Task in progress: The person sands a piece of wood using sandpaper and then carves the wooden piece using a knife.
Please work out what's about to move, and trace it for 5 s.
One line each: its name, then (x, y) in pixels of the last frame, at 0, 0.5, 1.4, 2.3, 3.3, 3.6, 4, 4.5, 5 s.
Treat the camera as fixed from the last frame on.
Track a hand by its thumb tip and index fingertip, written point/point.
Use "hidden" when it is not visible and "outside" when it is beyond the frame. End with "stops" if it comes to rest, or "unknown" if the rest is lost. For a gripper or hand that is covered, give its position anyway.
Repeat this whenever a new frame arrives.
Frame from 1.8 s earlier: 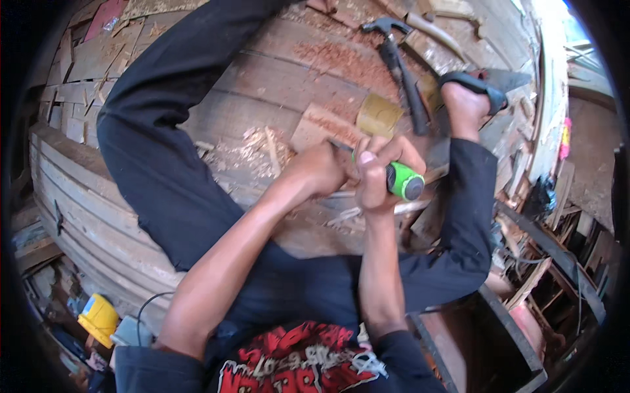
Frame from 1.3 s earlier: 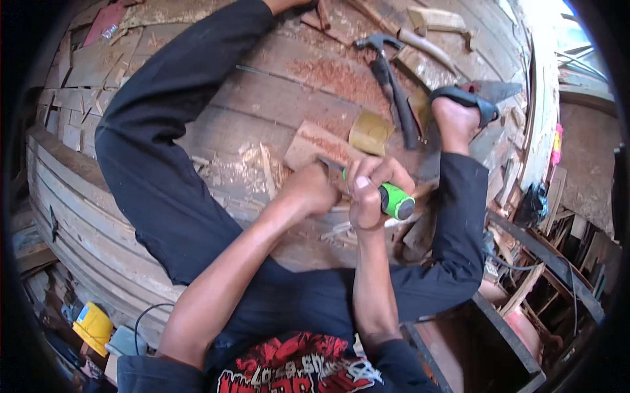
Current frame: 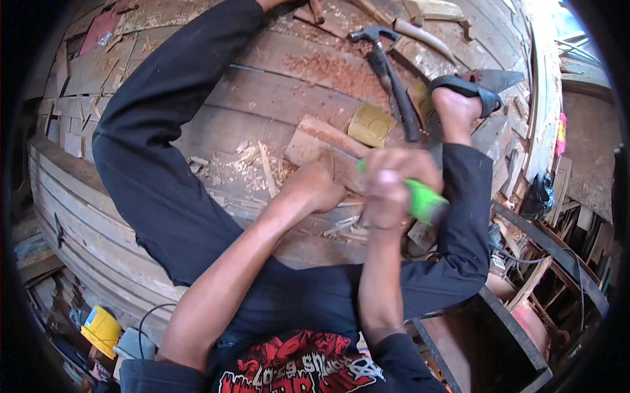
green-handled chisel: (396, 187) (378, 180) (390, 209) (462, 233) (467, 237) (462, 231) (454, 239) (395, 212) (429, 212)
small wooden piece: (329, 163) (333, 161) (320, 169) (337, 202) (343, 189) (338, 184) (334, 187) (332, 184) (349, 175)
left hand: (337, 186)/(327, 176) (349, 182)/(335, 172) (328, 195)/(316, 172) (339, 187)/(335, 197) (355, 196)/(353, 183) (345, 189)/(346, 177) (333, 184)/(340, 194) (333, 173)/(344, 178) (344, 170)/(358, 168)
right hand: (381, 174)/(387, 180) (368, 174)/(375, 183) (452, 197)/(429, 205) (489, 243)/(471, 246) (504, 255)/(487, 256) (499, 250)/(482, 249) (468, 257)/(456, 253) (399, 214)/(405, 224) (425, 208)/(426, 221)

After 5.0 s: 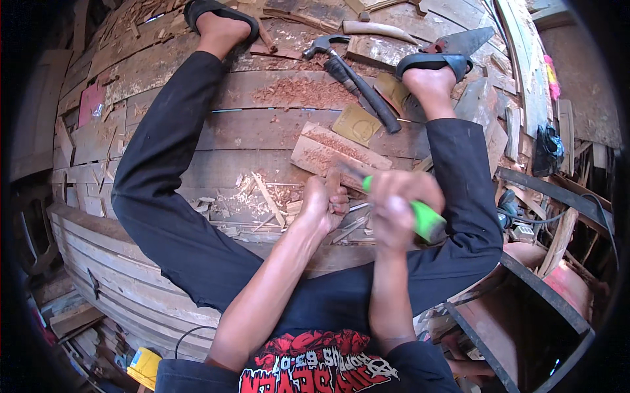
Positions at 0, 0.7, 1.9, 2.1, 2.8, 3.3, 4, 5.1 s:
green-handled chisel: (390, 197) (372, 186) (385, 202) (398, 200) (390, 196) (376, 188) (381, 189) (393, 189)
left hand: (327, 180)/(339, 175) (329, 181)/(341, 180) (333, 175)/(347, 172) (329, 171)/(344, 166) (331, 177)/(343, 173) (330, 174)/(342, 169) (337, 172)/(342, 166) (337, 177)/(345, 169)
right hand: (382, 194)/(393, 206) (376, 174)/(385, 182) (395, 191)/(403, 199) (396, 194)/(404, 198) (397, 184)/(404, 192) (378, 173)/(386, 183) (382, 174)/(389, 183) (384, 166)/(391, 179)

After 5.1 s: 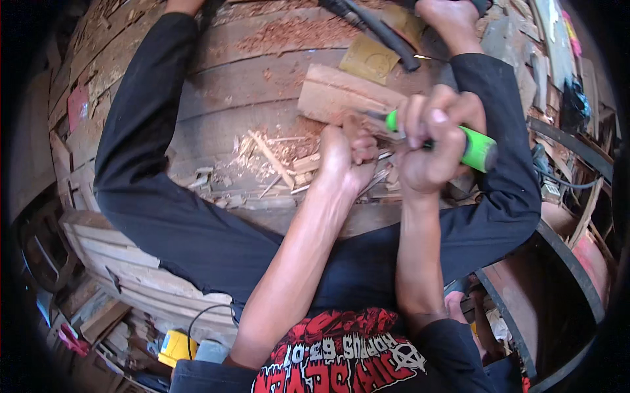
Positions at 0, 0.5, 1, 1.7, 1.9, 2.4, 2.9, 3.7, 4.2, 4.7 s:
green-handled chisel: (425, 133) (409, 120) (425, 140) (412, 135) (416, 132) (405, 132) (418, 140) (456, 116) (419, 108) (400, 108)
small wooden piece: (351, 130) (349, 126) (358, 128) (360, 126) (353, 126) (357, 131) (357, 136) (341, 112) (343, 103) (347, 100)
left hand: (349, 121)/(358, 111) (352, 121)/(366, 114) (347, 111)/(365, 111) (351, 117)/(369, 114) (352, 121)/(368, 117) (355, 118)/(368, 117) (354, 122)/(365, 126) (341, 126)/(334, 106) (347, 109)/(341, 104) (354, 105)/(349, 106)
right hand: (412, 102)/(422, 119) (408, 98)/(423, 117) (407, 114)/(420, 134) (413, 115)/(422, 129) (429, 119)/(439, 134) (408, 118)/(421, 131) (405, 116)/(417, 130) (484, 91)/(467, 118) (414, 86)/(423, 112) (407, 90)/(418, 115)

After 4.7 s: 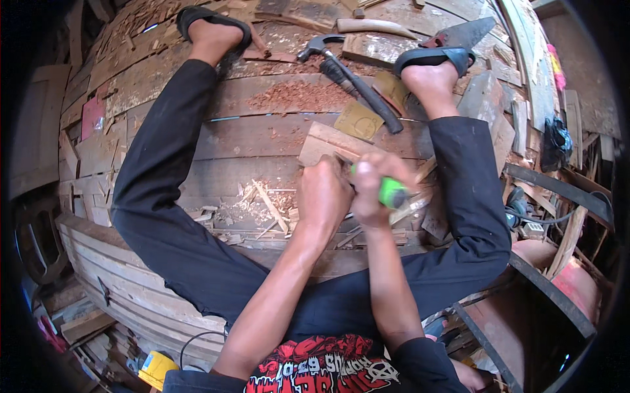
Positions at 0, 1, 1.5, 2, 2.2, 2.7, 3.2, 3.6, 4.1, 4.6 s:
green-handled chisel: (372, 181) (381, 180) (392, 191) (363, 183) (370, 186) (394, 188) (377, 180) (365, 188) (390, 186) (418, 197)
left hand: (341, 170)/(337, 171) (337, 169)/(331, 171) (335, 165)/(331, 171) (338, 170)/(334, 172) (335, 172)/(329, 172) stops
right hand: (378, 167)/(386, 186) (383, 167)/(388, 184) (380, 172)/(386, 190) (360, 169)/(362, 178) (359, 168)/(368, 185) (397, 171)/(403, 189) (373, 170)/(378, 183) (357, 174)/(367, 189) (387, 174)/(394, 190) (409, 176)/(410, 192)

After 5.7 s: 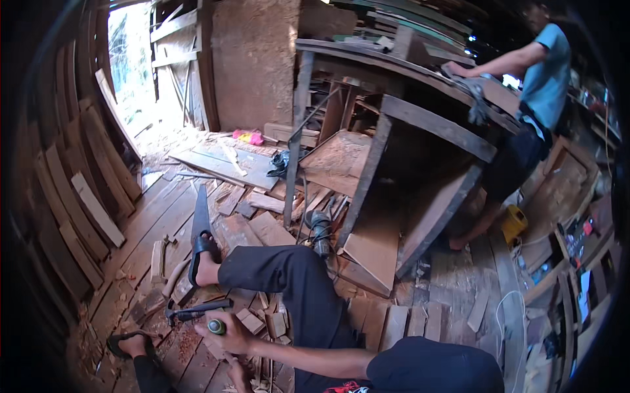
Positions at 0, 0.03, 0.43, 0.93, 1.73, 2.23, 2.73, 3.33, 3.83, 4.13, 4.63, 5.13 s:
green-handled chisel: (216, 328) (227, 323) (224, 332) (233, 317) (267, 300) (230, 287) (216, 291) (223, 317) (223, 315) (224, 318) (229, 319) (236, 334)
small wooden piece: (234, 365) (238, 359) hidden hidden (204, 328) (222, 343) (222, 339) hidden hidden hidden hidden (212, 344)
left hand: (231, 356)/(235, 354) (228, 355)/(230, 352) (209, 352)/(215, 348) (203, 348)/(209, 337) (181, 321)/(193, 314) (203, 335)/(208, 330) (212, 328)/(211, 327) (209, 322)/(212, 326) (200, 325)/(205, 328) (198, 334)/(211, 323) (200, 330)/(209, 323) (197, 337)/(207, 333)
right hand: (197, 327)/(214, 330) (200, 329)/(216, 332) (203, 331)/(216, 338) (218, 309)/(221, 312) (245, 278)/(253, 297) (211, 280)/(223, 293) (199, 285)/(211, 294) (208, 316)/(215, 302) (206, 319)/(213, 314) (205, 320)/(215, 320) (215, 320)/(222, 316) (220, 331)/(226, 332)

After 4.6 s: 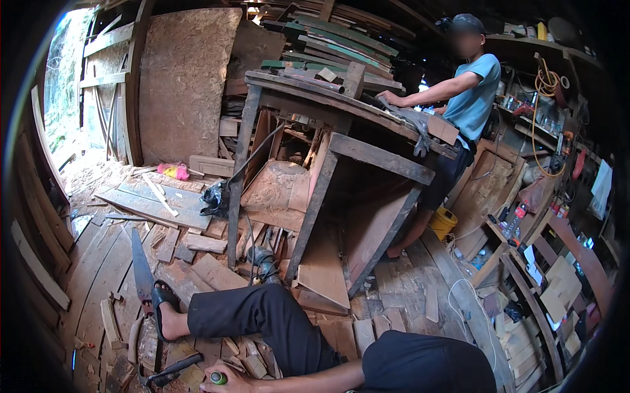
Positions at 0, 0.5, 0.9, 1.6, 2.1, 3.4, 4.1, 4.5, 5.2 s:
green-handled chisel: (218, 379) (227, 390) (227, 377) (236, 354) (222, 353) (215, 383) stops
small wooden piece: hidden outside outside outside (235, 392) (236, 389) (234, 384) stops
left hand: outside/(190, 384) outside outside/(194, 390) outside/(231, 389) outside/(238, 389) (226, 386)/(232, 382) stops
right hand: (205, 384)/(209, 378) (212, 392)/(216, 390) (213, 379)/(223, 379) (224, 361)/(230, 361) (216, 353)/(227, 355) (211, 386)/(218, 380) (213, 383)/(217, 376) (216, 378)/(220, 372) (213, 384)/(220, 376)

